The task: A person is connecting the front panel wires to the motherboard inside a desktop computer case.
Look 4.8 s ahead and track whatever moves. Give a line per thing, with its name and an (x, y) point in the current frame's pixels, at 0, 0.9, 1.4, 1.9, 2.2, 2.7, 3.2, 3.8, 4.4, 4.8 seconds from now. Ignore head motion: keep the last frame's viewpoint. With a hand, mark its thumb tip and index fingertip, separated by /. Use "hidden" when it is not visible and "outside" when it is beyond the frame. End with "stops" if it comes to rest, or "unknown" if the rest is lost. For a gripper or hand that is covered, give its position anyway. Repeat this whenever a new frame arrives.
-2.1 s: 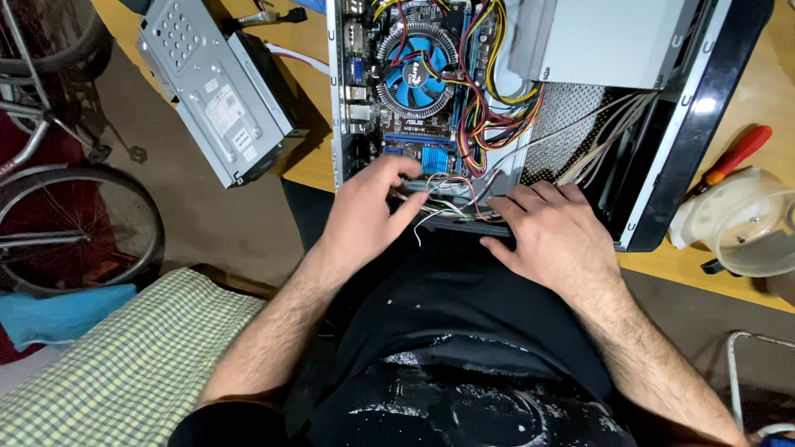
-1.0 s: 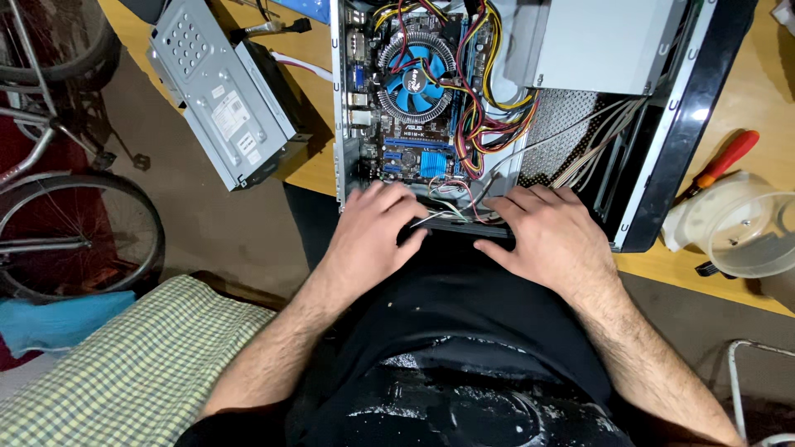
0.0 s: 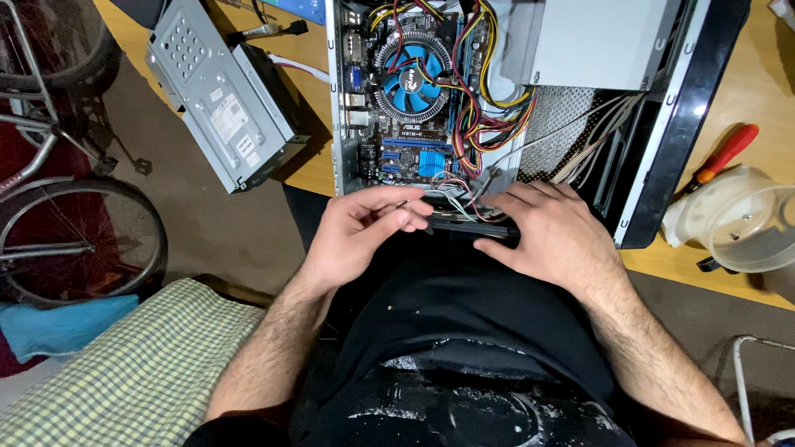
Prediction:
bundle of thin front panel wires: (447, 206) (478, 201) (459, 199) (460, 196) (450, 196) (453, 195) (463, 198) (461, 195) (459, 200) (452, 201)
left hand: (408, 216)/(424, 193) (474, 201)/(473, 197) (432, 184)/(433, 171) (446, 173)/(451, 172) (440, 173)/(450, 168) (440, 184)/(448, 173) (440, 187)/(450, 182) (467, 194)/(447, 181) (463, 180)/(460, 180) (451, 174)/(452, 174)
right hand: (481, 244)/(485, 206) (492, 228)/(483, 194) (502, 202)/(496, 201) (484, 195)/(481, 194) (462, 205)/(464, 202) (465, 203)/(473, 190) (487, 201)/(480, 196) (476, 189)/(473, 183) (473, 193)/(470, 189) (493, 190)/(489, 187)

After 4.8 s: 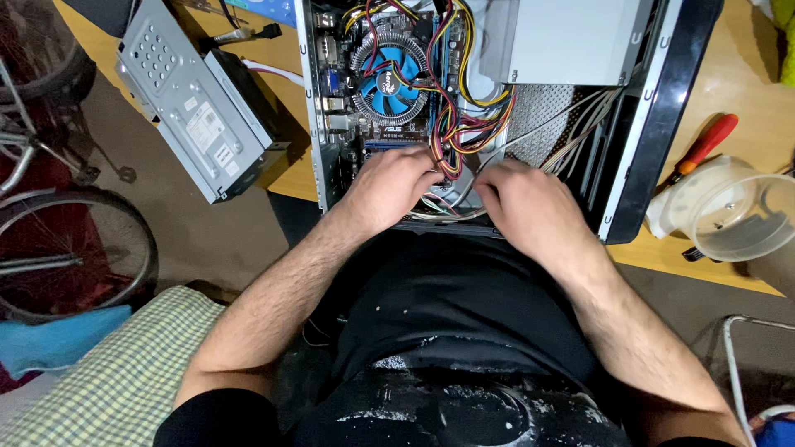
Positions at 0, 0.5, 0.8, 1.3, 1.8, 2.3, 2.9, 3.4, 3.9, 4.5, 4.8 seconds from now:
left hand: (438, 175)/(439, 174) (448, 178)/(440, 178) (448, 176)/(437, 178) (451, 176)/(437, 178) (450, 176)/(436, 178) (448, 176)/(438, 177) (448, 175)/(436, 179) (448, 176)/(436, 178) (448, 188)/(435, 191) (442, 188)/(432, 187) (441, 187)/(431, 184)
right hand: (480, 188)/(477, 186) (485, 198)/(494, 209) stops

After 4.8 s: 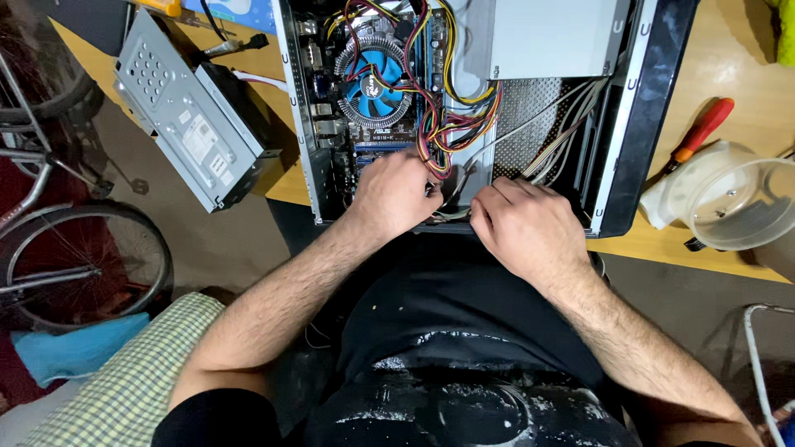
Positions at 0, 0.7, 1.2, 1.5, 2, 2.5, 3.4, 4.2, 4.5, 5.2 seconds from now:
bundle of thin front panel wires: (441, 209) (432, 209) (423, 204) (418, 202) (422, 200) (424, 205) (440, 208) (434, 205) (438, 199) (440, 206)
left hand: (434, 187)/(425, 185) (439, 184)/(424, 177) (403, 202)/(402, 198) (387, 182)/(397, 175) (404, 186)/(407, 168) (404, 200)/(409, 177) (435, 201)/(435, 198) (427, 182)/(422, 175) (441, 205)/(434, 197) (420, 195)/(422, 187)
right hand: (480, 196)/(489, 206) (477, 195)/(489, 208) (467, 204)/(477, 203) (467, 204)/(476, 199) (469, 203)/(477, 199) (469, 202)/(476, 199) (451, 212)/(443, 209) (450, 203)/(453, 206) (448, 200)/(457, 205) (456, 200)/(446, 198)

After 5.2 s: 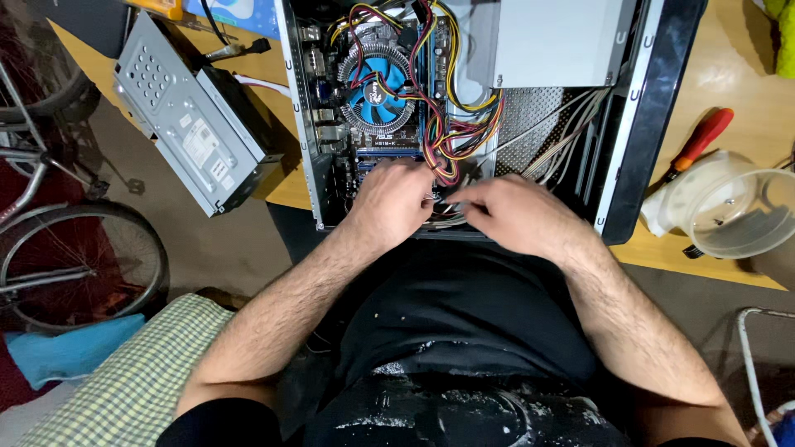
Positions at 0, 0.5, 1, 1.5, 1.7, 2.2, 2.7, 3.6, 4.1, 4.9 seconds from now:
left hand: (421, 198)/(423, 190) (423, 198)/(429, 183) (435, 201)/(432, 178) (426, 199)/(428, 182) (429, 203)/(426, 178) (426, 201)/(429, 183) (429, 199)/(425, 181) (431, 198)/(425, 185) (434, 198)/(426, 184) (442, 192)/(437, 171)
right hand: (458, 204)/(447, 201) (426, 252)/(446, 210) (423, 259)/(443, 212) (425, 266)/(445, 207) (425, 263)/(439, 208) (427, 273)/(442, 214) (428, 274)/(442, 208) (431, 269)/(443, 202) (431, 267)/(444, 201) (432, 262)/(449, 205)

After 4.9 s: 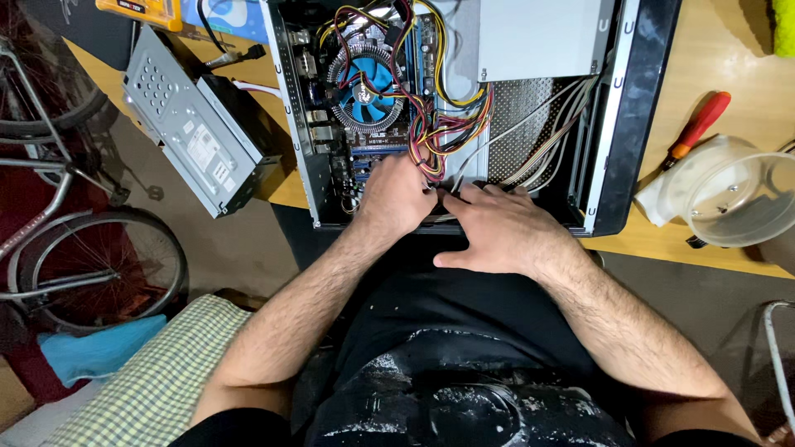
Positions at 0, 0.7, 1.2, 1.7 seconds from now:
bundle of thin front panel wires: (437, 204) (427, 206) (406, 206) (406, 206)
left hand: (436, 189)/(431, 169) (416, 210)/(421, 203) (381, 220)/(383, 207) (393, 252)/(390, 220)
right hand: (424, 258)/(442, 201) (433, 249)/(435, 189) (456, 245)/(459, 218) (491, 245)/(485, 214)

